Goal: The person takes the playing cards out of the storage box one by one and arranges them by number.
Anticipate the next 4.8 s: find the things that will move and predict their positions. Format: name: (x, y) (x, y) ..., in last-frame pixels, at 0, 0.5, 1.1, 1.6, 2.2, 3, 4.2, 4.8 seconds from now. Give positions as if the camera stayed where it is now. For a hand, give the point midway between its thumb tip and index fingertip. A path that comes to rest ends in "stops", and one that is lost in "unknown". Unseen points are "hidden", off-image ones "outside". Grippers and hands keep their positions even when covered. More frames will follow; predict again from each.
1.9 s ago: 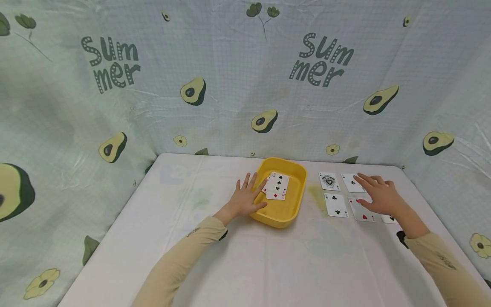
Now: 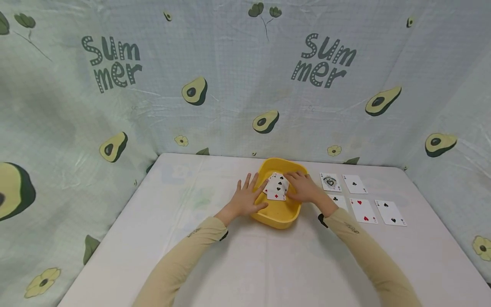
three of spades playing card: (280, 186) (280, 186) (280, 186) (280, 187) (281, 189) (281, 189) (284, 185) (290, 185)

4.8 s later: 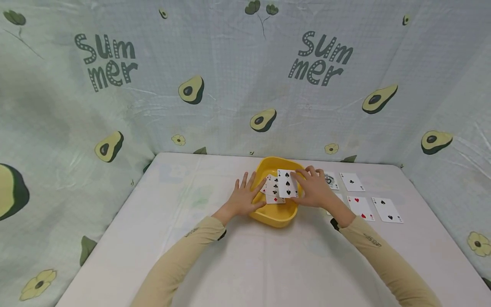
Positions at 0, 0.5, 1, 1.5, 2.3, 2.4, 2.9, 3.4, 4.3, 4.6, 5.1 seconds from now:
three of spades playing card: (288, 183) (293, 186) (303, 194) (318, 205) (335, 223) (337, 226) (340, 232) (343, 233) (343, 239) stops
right hand: (288, 186) (293, 188) (303, 196) (318, 207) (335, 225) (336, 227) (339, 234) (342, 234) (341, 240) (340, 237) (332, 224)

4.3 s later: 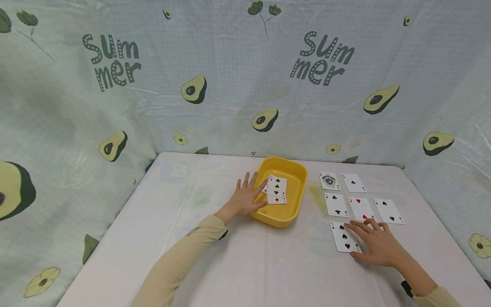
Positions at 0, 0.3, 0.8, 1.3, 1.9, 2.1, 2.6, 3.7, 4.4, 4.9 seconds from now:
right hand: (343, 239) (342, 236) (334, 223) (317, 206) (297, 194) (292, 191) (284, 189) (273, 188) stops

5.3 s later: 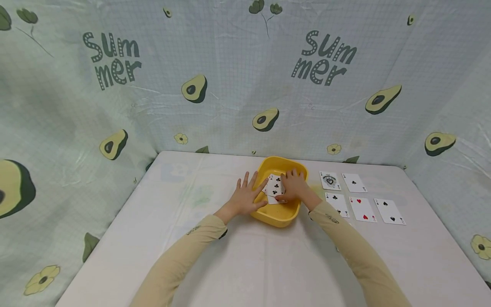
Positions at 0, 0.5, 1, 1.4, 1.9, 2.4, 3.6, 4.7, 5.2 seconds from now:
three of clubs playing card: (276, 186) (276, 185) (279, 183) (283, 182) (291, 185) (301, 191) (335, 217) (367, 234) (376, 237)
right hand: (275, 187) (275, 186) (278, 184) (283, 183) (292, 186) (302, 191) (335, 220) (368, 236) (377, 239)

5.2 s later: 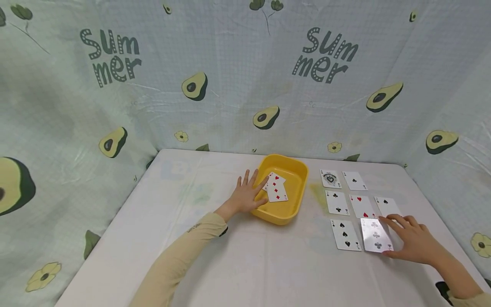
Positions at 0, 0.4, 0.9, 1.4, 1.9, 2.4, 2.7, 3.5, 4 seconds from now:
right hand: (377, 237) (380, 238) (379, 240) (378, 241) (378, 241) (372, 233) (361, 220) (318, 196) (297, 188)

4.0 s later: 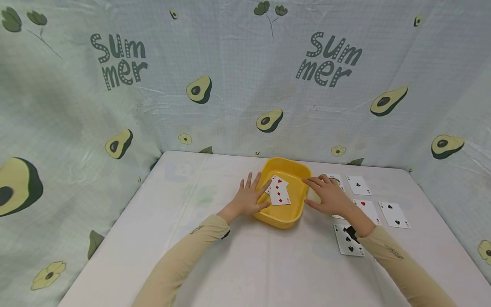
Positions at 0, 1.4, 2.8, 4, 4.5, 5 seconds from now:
right hand: (300, 191) (276, 194) (276, 194) (278, 193) (279, 193) (283, 187)

